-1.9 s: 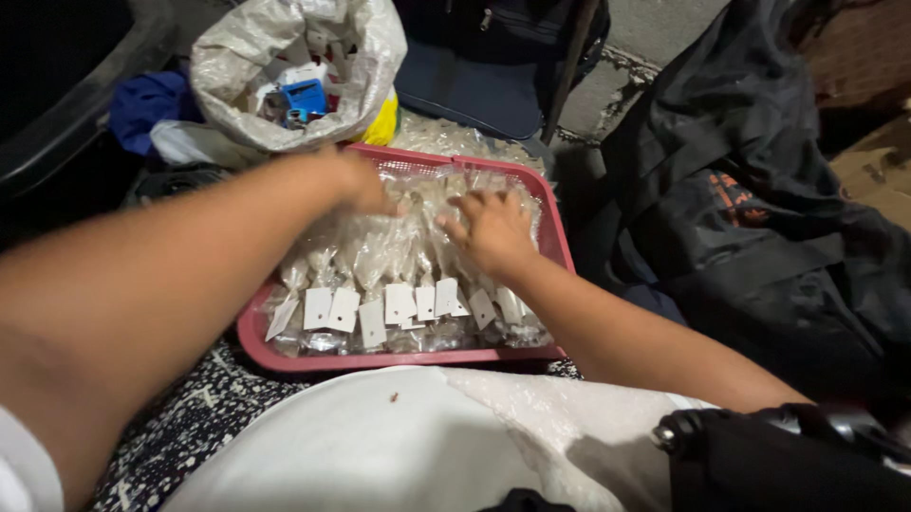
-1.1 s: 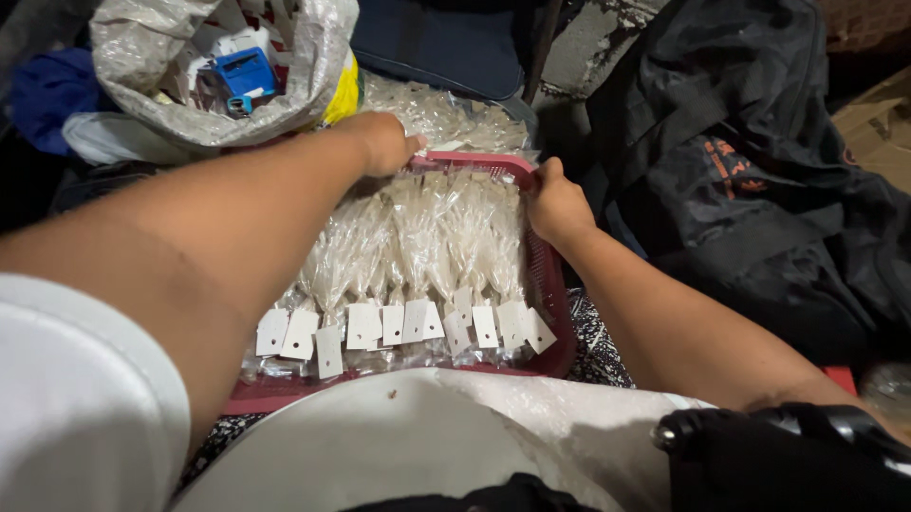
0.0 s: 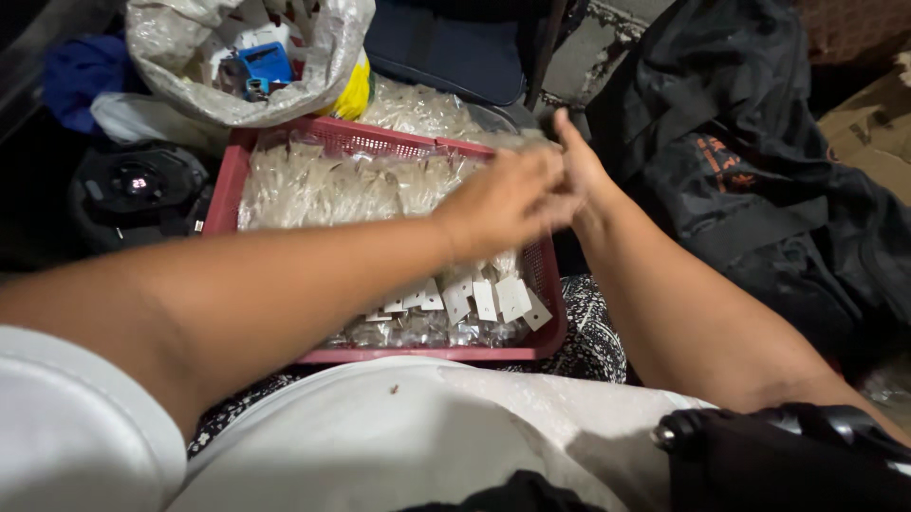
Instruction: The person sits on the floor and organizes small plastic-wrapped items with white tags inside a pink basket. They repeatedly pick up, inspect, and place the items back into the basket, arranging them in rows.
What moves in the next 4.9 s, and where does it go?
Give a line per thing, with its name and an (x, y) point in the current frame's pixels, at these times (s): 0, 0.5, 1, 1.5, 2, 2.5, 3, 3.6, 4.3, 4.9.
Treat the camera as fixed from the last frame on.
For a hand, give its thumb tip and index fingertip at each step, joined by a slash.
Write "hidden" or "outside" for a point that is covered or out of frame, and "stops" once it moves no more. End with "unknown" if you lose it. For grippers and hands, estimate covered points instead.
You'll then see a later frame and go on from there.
tagged bundle of clear packets: (524, 164) (508, 242) (505, 250) (505, 250) (505, 250) (505, 250) hidden hidden hidden hidden
tagged bundle of clear packets: hidden hidden hidden hidden hidden (416, 71) (502, 186) (495, 254) (479, 258) (479, 258)
left hand: (566, 220)/(559, 175) (483, 254)/(478, 216) (458, 275)/(446, 214) (446, 140)/(431, 111) (413, 119)/(393, 122) (408, 74)/(417, 62) (510, 244)/(502, 244) (504, 269)/(490, 252) (462, 333)/(446, 243) (463, 291)/(461, 237)
right hand: (559, 117)/(516, 135) (500, 213)/(525, 182) (459, 242)/(491, 210) (499, 174)/(511, 164) (498, 165)/(504, 156) (496, 164)/(499, 160) (493, 153)/(485, 159) (511, 160)/(535, 136) (445, 233)/(464, 191) (458, 211)/(467, 191)

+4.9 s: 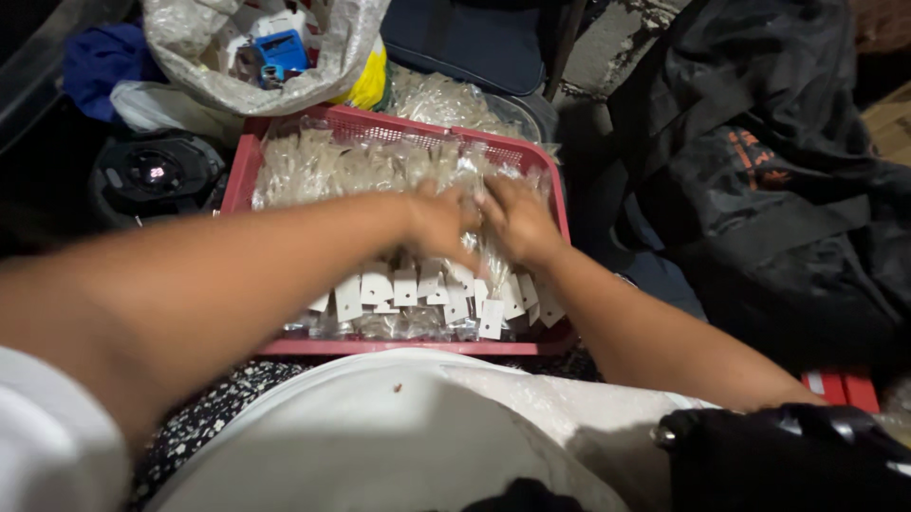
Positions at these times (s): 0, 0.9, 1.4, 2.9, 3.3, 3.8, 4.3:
tagged bundle of clear packets: hidden hidden (463, 71) (534, 245) stops
left hand: (480, 279)/(480, 224) (415, 132)/(411, 128) (439, 59)/(443, 32) (514, 271)/(514, 195) (495, 298)/(488, 219) (507, 162)/(482, 152) (462, 111)/(432, 119)
right hand: (478, 198)/(488, 179) (523, 137)/(523, 142) (501, 148)/(508, 126) (516, 219)/(526, 182) (481, 253)/(503, 212) (552, 162)/(547, 170) (561, 155)/(555, 170)

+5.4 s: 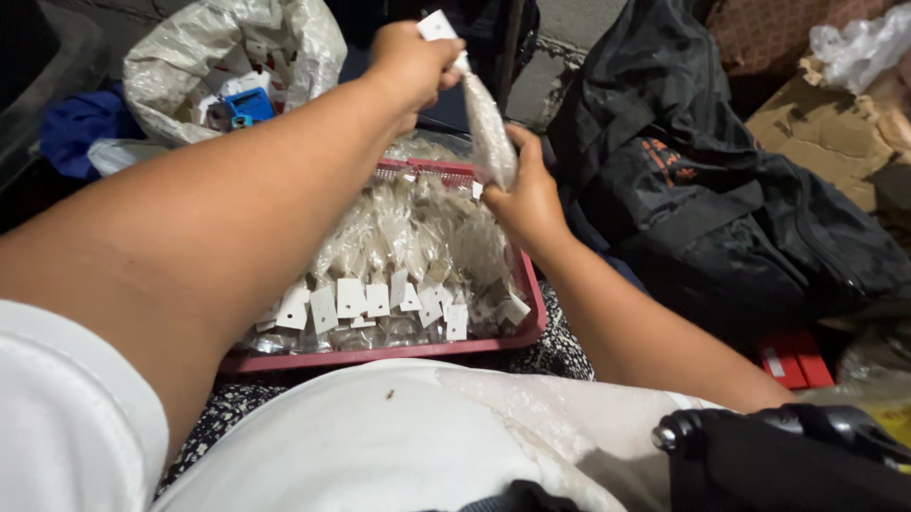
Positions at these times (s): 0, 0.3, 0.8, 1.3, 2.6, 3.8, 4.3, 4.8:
tagged bundle of clear packets: (485, 125) (475, 188) (451, 245) (442, 252) (442, 252) (442, 252) hidden hidden
tagged bundle of clear packets: hidden hidden hidden hidden hidden (487, 111) (389, 226) (357, 267)
left hand: (458, 45)/(454, 57) (461, 125)/(444, 123) (477, 199)/(443, 201) (441, 273)/(443, 225) (457, 154)/(426, 158) (453, 60)/(448, 46) (392, 156)/(372, 125) (394, 269)/(380, 224)
right hand: (489, 182)/(514, 121) (468, 234)/(493, 188) (438, 253)/(469, 215) (446, 251)/(463, 213) (484, 190)/(488, 180) (444, 138)/(504, 66) (375, 277)/(400, 234) (399, 288)/(403, 249)

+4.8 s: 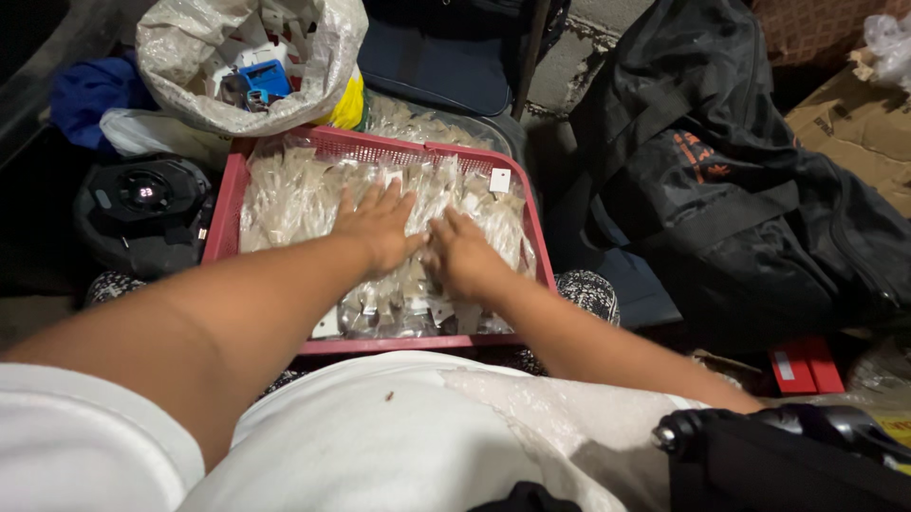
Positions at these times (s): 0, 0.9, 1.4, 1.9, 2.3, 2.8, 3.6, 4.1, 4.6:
tagged bundle of clear packets: hidden hidden (412, 107) (489, 89) (418, 132) (367, 221) (367, 236) stops
left hand: (425, 236)/(413, 191) (400, 138)/(382, 137) (404, 110)/(381, 118) (479, 24)/(481, 17) (395, 18)/(398, 21) (401, 198)/(394, 167) (397, 205)/(385, 184) (460, 131)/(434, 132) (466, 125)/(438, 145)
right hand: (428, 256)/(434, 217) (477, 174)/(482, 150) (472, 170)/(476, 151) (453, 128)/(525, 49) (415, 212)/(431, 150) (368, 255)/(386, 223) (411, 238)/(418, 207) (464, 191)/(463, 169) (469, 188)/(468, 170)

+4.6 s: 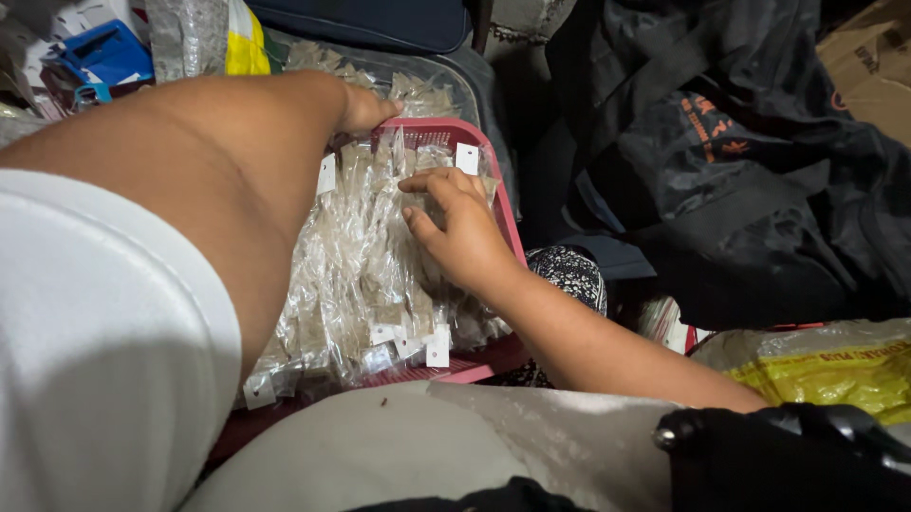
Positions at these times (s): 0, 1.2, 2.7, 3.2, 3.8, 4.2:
tagged bundle of clear packets: hidden (349, 117) (283, 260) stops
tagged bundle of clear packets: hidden hidden hidden hidden (351, 82) (417, 87)
left hand: (402, 104)/(373, 128) outside (290, 219)/(256, 179) (326, 128)/(303, 128) (318, 99)/(311, 98) (386, 79)/(385, 52)
right hand: (409, 215)/(405, 190) (345, 256)/(355, 156) (322, 254)/(339, 203) (386, 201)/(396, 175) (394, 191)/(400, 166) (386, 155)/(458, 46)

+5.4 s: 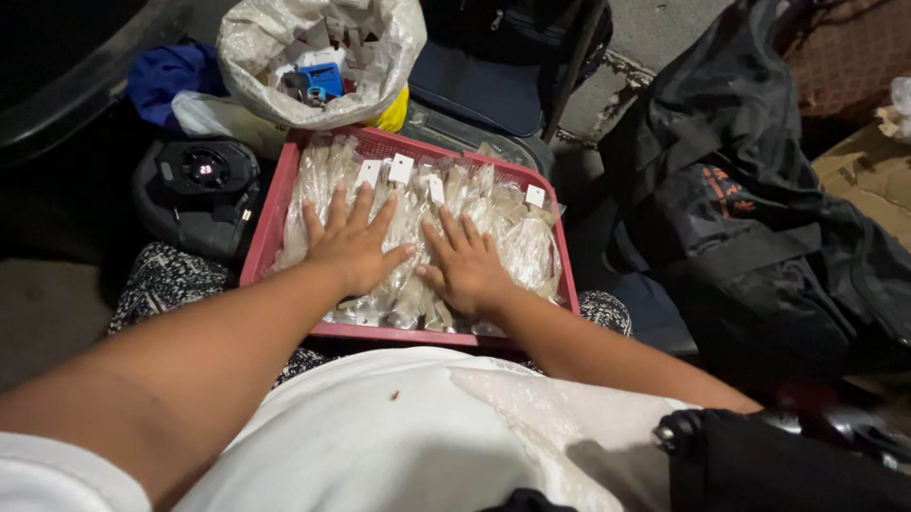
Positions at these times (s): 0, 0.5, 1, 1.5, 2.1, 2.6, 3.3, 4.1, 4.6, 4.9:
tagged bundle of clear packets: hidden hidden (502, 140) (502, 140) (494, 124) (559, 122) (471, 211) (437, 227) stops
left hand: (413, 249)/(392, 197) (421, 210)/(393, 172) (492, 131)/(453, 137) (516, 135)/(485, 149) (483, 120)/(468, 116) (597, 69)/(588, 81) (440, 192)/(417, 146) (413, 270)/(394, 197) (412, 206)/(389, 152) (406, 231)/(379, 180)
right hand: (419, 271)/(427, 223) (438, 222)/(439, 196) (520, 173)/(525, 166) (542, 167)/(544, 159) (543, 163)/(543, 158) (545, 121)/(610, 77) (481, 230)/(515, 203) (465, 256)/(484, 219) (419, 236)/(434, 186) (402, 270)/(412, 216)

